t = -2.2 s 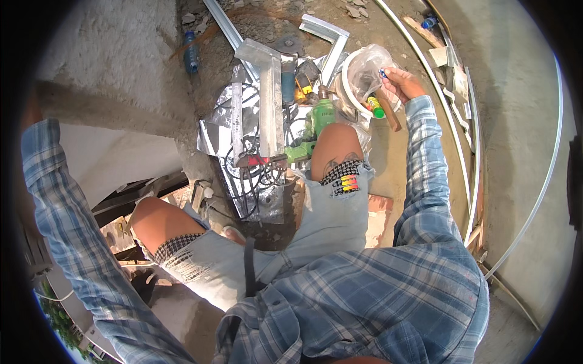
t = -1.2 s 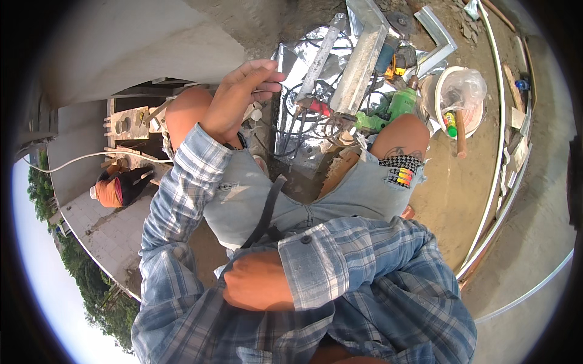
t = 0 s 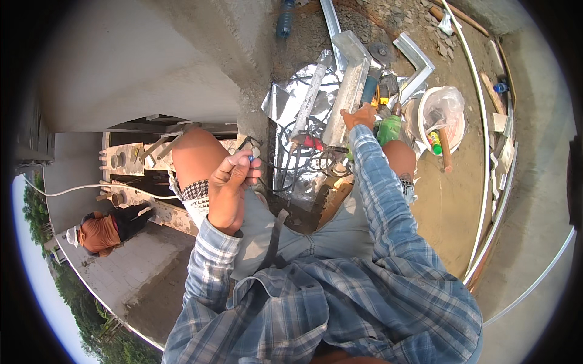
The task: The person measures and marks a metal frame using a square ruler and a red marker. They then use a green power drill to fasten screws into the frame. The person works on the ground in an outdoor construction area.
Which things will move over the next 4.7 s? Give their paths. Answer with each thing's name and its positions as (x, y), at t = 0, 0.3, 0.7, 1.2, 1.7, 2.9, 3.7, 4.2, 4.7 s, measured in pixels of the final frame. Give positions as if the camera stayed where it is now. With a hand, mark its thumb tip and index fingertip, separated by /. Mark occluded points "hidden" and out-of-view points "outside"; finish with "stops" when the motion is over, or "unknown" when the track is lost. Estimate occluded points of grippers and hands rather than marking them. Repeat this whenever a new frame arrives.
L-shaped metal frame: (351, 89) (352, 80) (366, 59) (338, 80) (270, 88) (209, 165) (226, 159) (231, 152) (240, 147)
square ruler with red handle: (308, 105) (308, 105) (308, 105) (308, 105) (308, 105) (315, 87) (335, 80) (329, 134) (341, 184)
small blue driver bit with screws: (251, 158) (244, 158) (232, 145) hidden hidden hidden hidden hidden hidden
left hand: (244, 160)/(252, 154) (240, 160)/(248, 152) (227, 146)/(238, 144) (283, 106)/(290, 105) (268, 103)/(284, 93) (204, 172)/(230, 148) (212, 160)/(233, 141) (223, 155)/(245, 137) (229, 150)/(256, 130)
right hand: (344, 111)/(366, 104) (348, 109)/(364, 102) (357, 103)/(375, 90) (326, 158)/(344, 138) (278, 194)/(286, 186) (295, 111)/(312, 104) (322, 83)/(329, 74) (332, 138)/(320, 142) (349, 240)/(352, 210)

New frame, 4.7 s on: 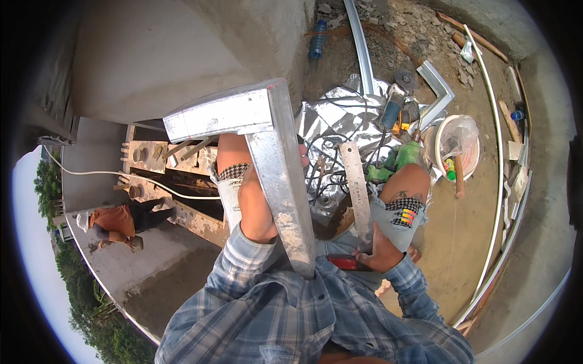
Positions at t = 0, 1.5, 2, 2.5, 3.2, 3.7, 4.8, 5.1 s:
L-shaped metal frame: (276, 155) (341, 154) (333, 152) (341, 164) (333, 160) (335, 163) (327, 168) (331, 170)
square ruler with red handle: (359, 200) (310, 74) (308, 76) (308, 84) (309, 85) (305, 87) (278, 96) (282, 96)
left hand: (267, 155)/(292, 142) (318, 146)/(341, 150) (309, 147)/(332, 142) (251, 135)/(262, 129) (225, 94)/(248, 86) (230, 113)/(250, 94) (236, 128)/(257, 111) (234, 125)/(258, 110)
right hand: (361, 254)/(367, 226) (383, 75)/(369, 70) (377, 77)/(363, 73) (380, 89)/(364, 85) (374, 84)/(356, 80) (373, 84)/(356, 80) (355, 89)/(340, 89) (357, 90)/(344, 90)

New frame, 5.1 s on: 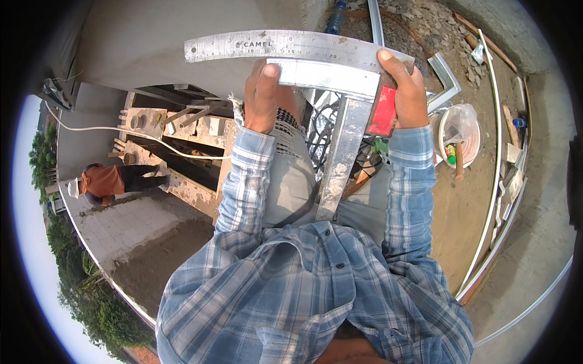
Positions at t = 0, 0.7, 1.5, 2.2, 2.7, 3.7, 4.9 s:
square ruler with red handle: (317, 47) (317, 47) (333, 46) (330, 46) (325, 47) (317, 46) (326, 52)
left hand: (267, 67)/(284, 63) (265, 67)/(276, 54) (345, 120)/(344, 112) (346, 123)/(340, 115) (301, 112)/(310, 112) (471, 258)/(457, 257) (311, 264)/(376, 267)
right hand: (385, 53)/(370, 54) (383, 53)/(367, 56) (385, 56)/(376, 54) (379, 54)/(375, 58) (377, 54)/(371, 62) (383, 57)/(377, 59) (374, 60)/(369, 61)

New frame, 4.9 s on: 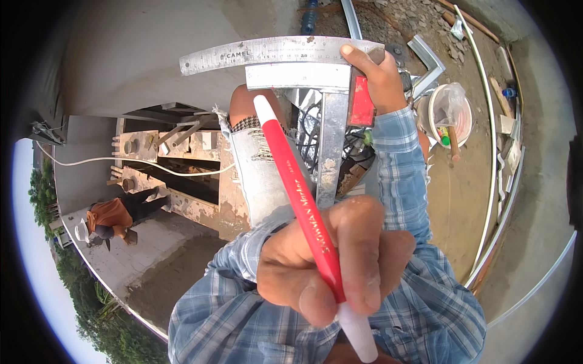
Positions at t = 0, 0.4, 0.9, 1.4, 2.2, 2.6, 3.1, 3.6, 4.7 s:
red marker: (305, 209) (343, 225) (296, 217) (239, 122) (229, 105) (249, 111) (275, 105) (289, 103) (294, 120)
white marker cap: (359, 335) (362, 354) (358, 341) (357, 347) stops
small blue driver bit with screws: hidden hidden hidden (246, 136) (241, 116) hidden hidden hidden hidden
left hand: (282, 269)/(354, 267) (303, 340)/(372, 338) (266, 316)/(338, 300) (281, 109)/(279, 100) (269, 93)/(263, 87) (272, 108)/(285, 108) (310, 102)/(310, 100) (327, 95)/(318, 89) (336, 101)/(324, 97)

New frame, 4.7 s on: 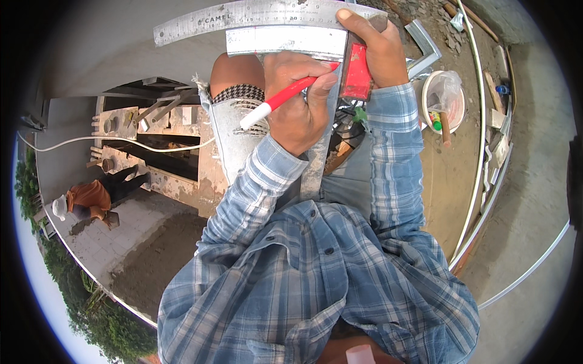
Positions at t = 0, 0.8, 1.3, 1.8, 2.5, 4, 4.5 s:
L-shaped metal frame: (332, 96) (325, 90) (326, 91) (331, 102) (327, 120) (343, 79) (330, 80)
square ruler with red handle: (287, 12) (287, 14) (287, 15) (288, 14) (291, 18) outside (407, 50)
red marker: (287, 94) (268, 93) (267, 96) (294, 90) (299, 98) (294, 83) hidden
left hand: (338, 75)/(324, 69) (313, 69)/(297, 65) (319, 73)/(303, 70) (343, 73)/(329, 69) (344, 77)/(332, 73) (303, 81)/(314, 91) (323, 75)/(334, 87)
right hand: (351, 22)/(348, 22) (352, 26)/(350, 22) (351, 22)/(347, 18) (351, 23)/(350, 18) (351, 23)/(348, 18) (387, 13)/(371, 12) (405, 78)/(397, 75)

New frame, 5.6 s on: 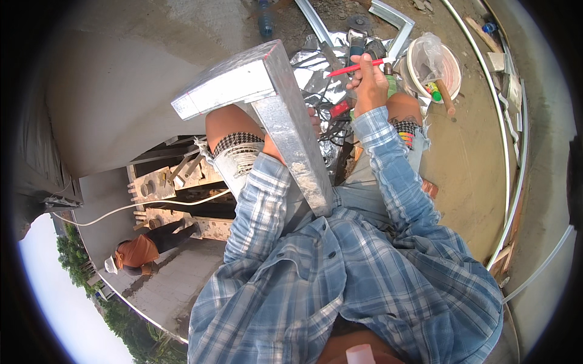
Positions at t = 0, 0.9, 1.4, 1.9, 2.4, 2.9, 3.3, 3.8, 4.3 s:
L-shaped metal frame: (282, 114) (258, 122) (247, 138) (270, 122) (279, 119) (294, 117) (280, 112) (276, 114) (210, 123)
red marker: (358, 66) (405, 93) (419, 209) (349, 113) (366, 135) (357, 134) (363, 98) (331, 90) (331, 90)
white marker cap: (360, 355) (360, 355) (349, 226) (327, 114) (324, 114) (329, 115) (360, 76) (332, 75) (332, 75)
left hand: (288, 108)/(308, 109) (304, 117)/(312, 117) (296, 121)/(311, 127) (312, 107)/(319, 124) (315, 108)/(319, 120) (321, 111)/(324, 116) (287, 111)/(310, 108) (273, 122)/(297, 116) (220, 126)/(250, 111)
right hand: (360, 59)/(345, 64) (414, 94)/(401, 86) (428, 281)/(474, 243) (336, 123)/(341, 119) (371, 133)/(355, 139) (356, 134)/(344, 139) (349, 108)/(349, 94) (352, 92)/(360, 72) (386, 91)/(404, 87)

